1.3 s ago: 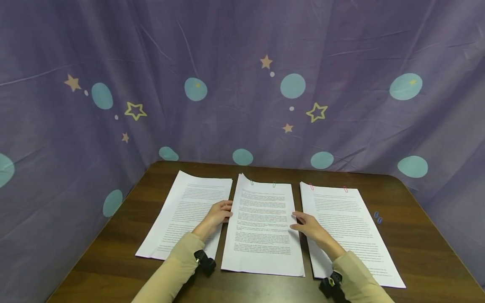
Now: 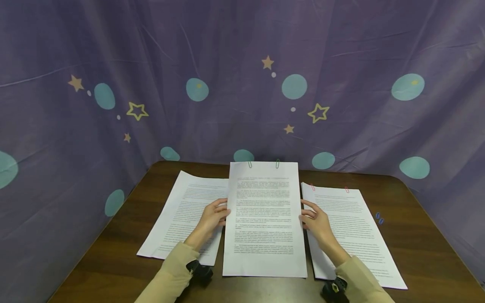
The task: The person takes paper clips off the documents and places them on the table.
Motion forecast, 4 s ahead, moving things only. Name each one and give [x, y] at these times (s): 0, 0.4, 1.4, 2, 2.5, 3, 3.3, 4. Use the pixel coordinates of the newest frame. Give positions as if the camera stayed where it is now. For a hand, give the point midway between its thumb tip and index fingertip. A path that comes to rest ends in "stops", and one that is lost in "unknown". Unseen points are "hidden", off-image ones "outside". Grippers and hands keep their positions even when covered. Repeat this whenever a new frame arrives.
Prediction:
green paper clip: [277, 164] [276, 163] [280, 161] [283, 163] [286, 163] [289, 166] [289, 166] [304, 168]
right hand: [295, 208] [296, 207] [288, 167] [283, 159] [282, 160] [284, 162] [286, 162] [301, 163]

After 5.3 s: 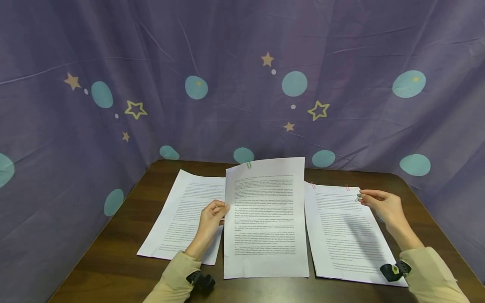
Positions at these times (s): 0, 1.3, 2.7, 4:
green paper clip: [358, 198] [386, 221] [384, 222] hidden
right hand: [357, 193] [384, 217] [380, 215] [313, 180]

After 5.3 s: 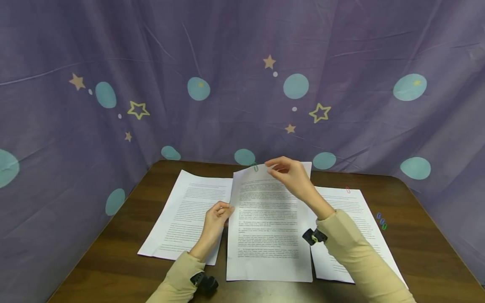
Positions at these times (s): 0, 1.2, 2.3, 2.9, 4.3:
green paper clip: [256, 168] [260, 169] [278, 171] [295, 181] [349, 201]
right hand: [262, 168] [253, 167] [272, 167] [290, 176] [348, 196]

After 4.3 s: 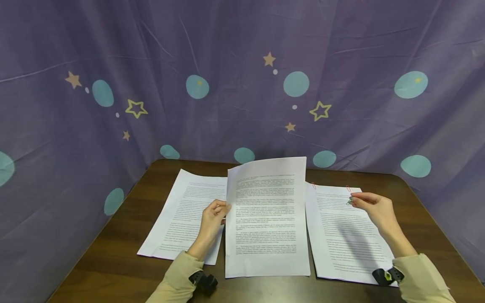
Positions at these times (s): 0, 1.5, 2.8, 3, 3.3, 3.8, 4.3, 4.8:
green paper clip: [350, 201] [387, 224] [390, 232] stops
right hand: [349, 197] [384, 220] [390, 229] [390, 228] [376, 220] [349, 209] [326, 204] [307, 206]

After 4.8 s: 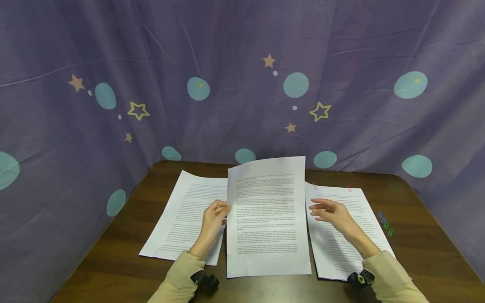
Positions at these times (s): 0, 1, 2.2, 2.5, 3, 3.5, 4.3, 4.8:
printed document with dense dark text: [268, 216] [270, 213] [270, 222] [269, 223] [269, 225] stops
left hand: [225, 206] [231, 200] [233, 207] [233, 208] [233, 209] [232, 207] [249, 202] [273, 207]
right hand: [307, 206] [299, 208] [297, 217] [296, 218] [295, 218] [295, 218] [328, 212] [356, 218]

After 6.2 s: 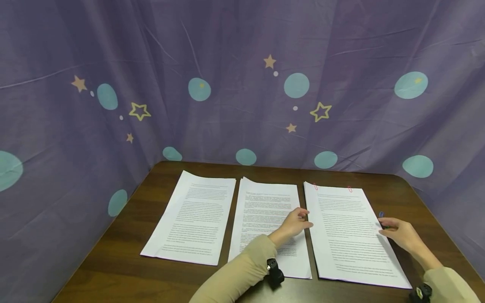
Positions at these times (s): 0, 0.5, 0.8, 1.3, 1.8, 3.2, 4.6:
printed document with red clips: [354, 233] [354, 233] [353, 232] [354, 232] [349, 226] [312, 216] [283, 219]
left hand: [305, 219] [307, 219] [306, 217] [308, 221] [306, 221] [268, 210] [241, 215]
right hand: [375, 227] [376, 231] [376, 232] [376, 232] [373, 228] [342, 211] [315, 198]

